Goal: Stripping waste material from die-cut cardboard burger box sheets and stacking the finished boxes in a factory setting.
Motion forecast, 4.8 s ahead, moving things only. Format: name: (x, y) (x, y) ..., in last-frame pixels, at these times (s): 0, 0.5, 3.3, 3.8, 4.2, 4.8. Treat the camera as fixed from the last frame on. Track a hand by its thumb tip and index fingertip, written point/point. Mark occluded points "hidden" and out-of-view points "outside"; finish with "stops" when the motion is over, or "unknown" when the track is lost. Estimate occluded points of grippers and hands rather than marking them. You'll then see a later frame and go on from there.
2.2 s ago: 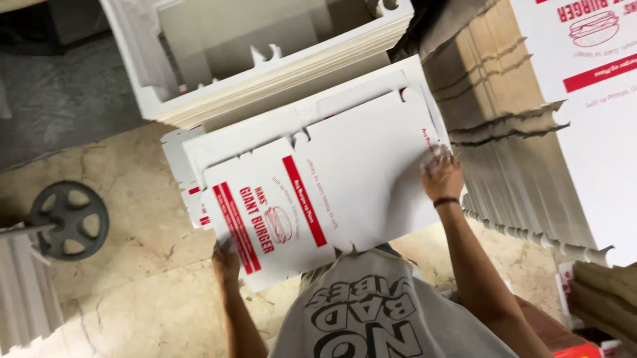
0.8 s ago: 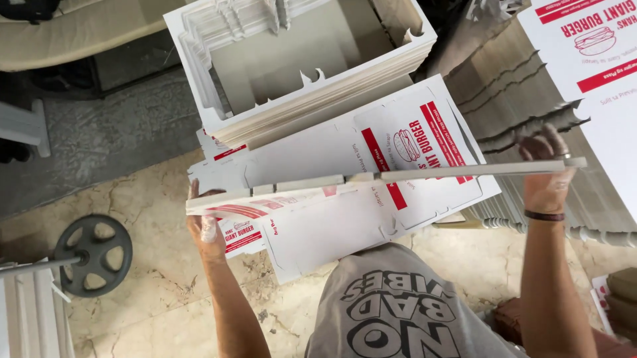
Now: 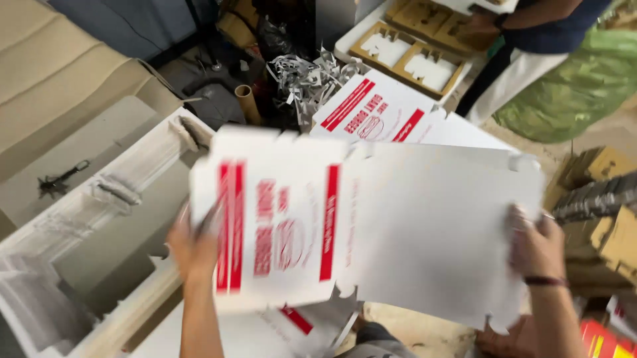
bunch of stripped burger box blanks: (368, 227) (430, 167) (415, 179) stops
white cardboard waste strip: hidden hidden (349, 311) (356, 320) (360, 322) (375, 270)
left hand: (214, 208)/(204, 196) (345, 108)/(330, 93) (321, 335)/(309, 315) outside/(322, 342) outside outside
right hand: (514, 206)/(516, 221) (540, 198)/(547, 195) (370, 262)/(373, 240) (377, 268)/(377, 252) (386, 271)/(383, 253) (372, 275)/(377, 266)

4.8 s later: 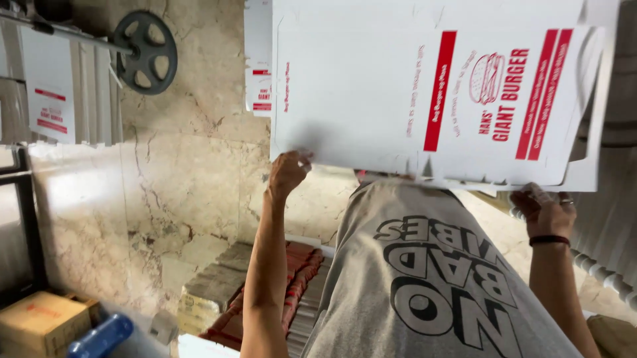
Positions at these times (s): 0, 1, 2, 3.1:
white cardboard waste strip: (542, 187) (339, 100) (129, 118) (242, 96)
left hand: (309, 164)/(315, 154) (395, 149)/(406, 125) (66, 133)/(63, 120) (232, 72)/(226, 66)
right hand: (533, 186)/(549, 187) (404, 152)/(402, 152) (367, 55)/(377, 11) (312, 72)/(304, 65)

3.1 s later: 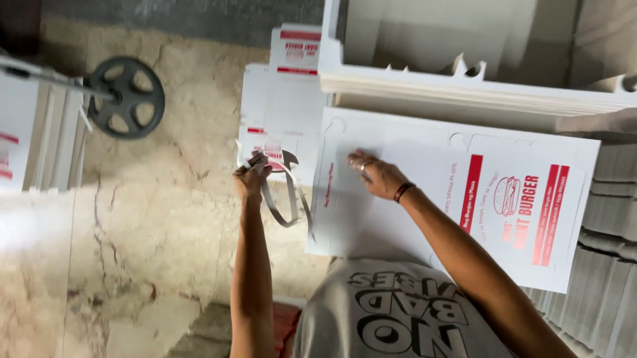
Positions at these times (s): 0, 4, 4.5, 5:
white cardboard waste strip: (279, 184) outside outside hidden
right hand: (361, 177)/(351, 167) outside outside outside

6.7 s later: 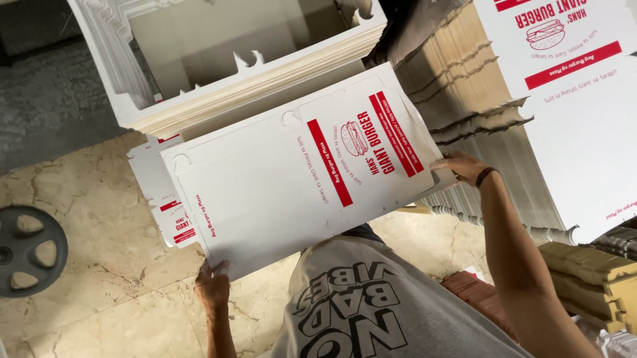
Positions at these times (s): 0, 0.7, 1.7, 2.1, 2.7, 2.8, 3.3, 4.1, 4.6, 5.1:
bunch of die-cut burger box sheets with borders: (307, 169) (318, 170) (293, 180) (304, 174) (310, 184) (305, 193) (312, 193) (312, 188) (306, 182) (296, 193)
left hand: (225, 264)/(215, 257) (224, 262)/(209, 256) (231, 258)/(233, 251) (222, 249)/(220, 245) (203, 290)/(194, 280) (221, 291)/(213, 278) (212, 292)/(200, 285) (350, 173)/(344, 147) (210, 173)/(178, 167) (404, 83)/(394, 66)
right hand: (429, 168)/(429, 163) (425, 192)/(420, 172) (440, 169)/(440, 166) (455, 189)/(413, 180) (443, 199)/(440, 192) (430, 205)/(429, 200) (428, 198)/(424, 194) (426, 202)/(420, 197) (419, 198)/(418, 195) (419, 202)/(416, 204)

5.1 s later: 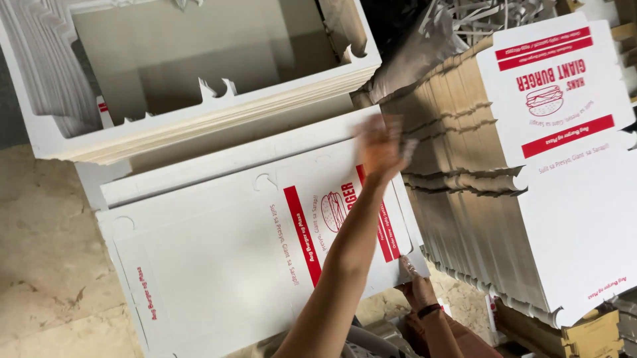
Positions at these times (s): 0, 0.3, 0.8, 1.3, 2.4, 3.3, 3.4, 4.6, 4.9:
bunch of die-cut burger box sheets with borders: (269, 244) (278, 242) (287, 235) (271, 232) (288, 242) (276, 244) (275, 248) (267, 244) (268, 243)
left hand: (399, 140)/(390, 120) (321, 169)/(305, 148) (432, 213)/(423, 178) (280, 300)/(250, 283) outside (368, 204)/(357, 167) (355, 185)/(345, 148) (349, 209)/(356, 171) (352, 210)/(354, 168)
right hand: (402, 261)/(399, 260) (400, 260)/(397, 255) (406, 257)/(399, 254) (414, 255)/(401, 250) (410, 266)/(403, 263) (422, 260)/(412, 262) (424, 246)/(414, 252) (364, 123)/(368, 129) (353, 162)/(357, 148)

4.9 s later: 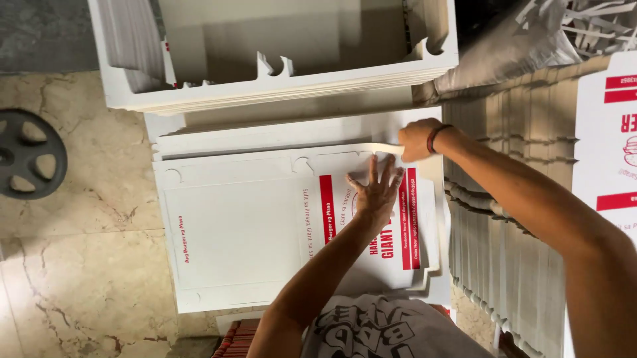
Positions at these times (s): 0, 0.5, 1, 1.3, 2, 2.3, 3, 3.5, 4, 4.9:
bunch of die-cut burger box sheets with borders: (299, 227) (307, 228) (303, 215) (306, 211) (319, 210) (316, 210) (316, 218) (314, 218) (315, 222) (314, 231)
left hand: (388, 215)/(402, 174) (385, 212)/(407, 175) (304, 287)/(337, 278) (303, 286)/(340, 279) (331, 289)/(349, 287) (313, 276)/(350, 274) (324, 282)/(362, 264) (318, 286)/(350, 268) (304, 280)/(339, 260) (215, 305)/(235, 275)
right hand: (402, 166)/(411, 151) (428, 139)/(435, 114) (339, 303)/(338, 290) (351, 282)/(345, 286) (342, 282)/(339, 296) (336, 282)/(340, 278) (337, 281)/(326, 303) (332, 284)/(327, 310) (324, 285)/(329, 296) (225, 320)/(229, 312)

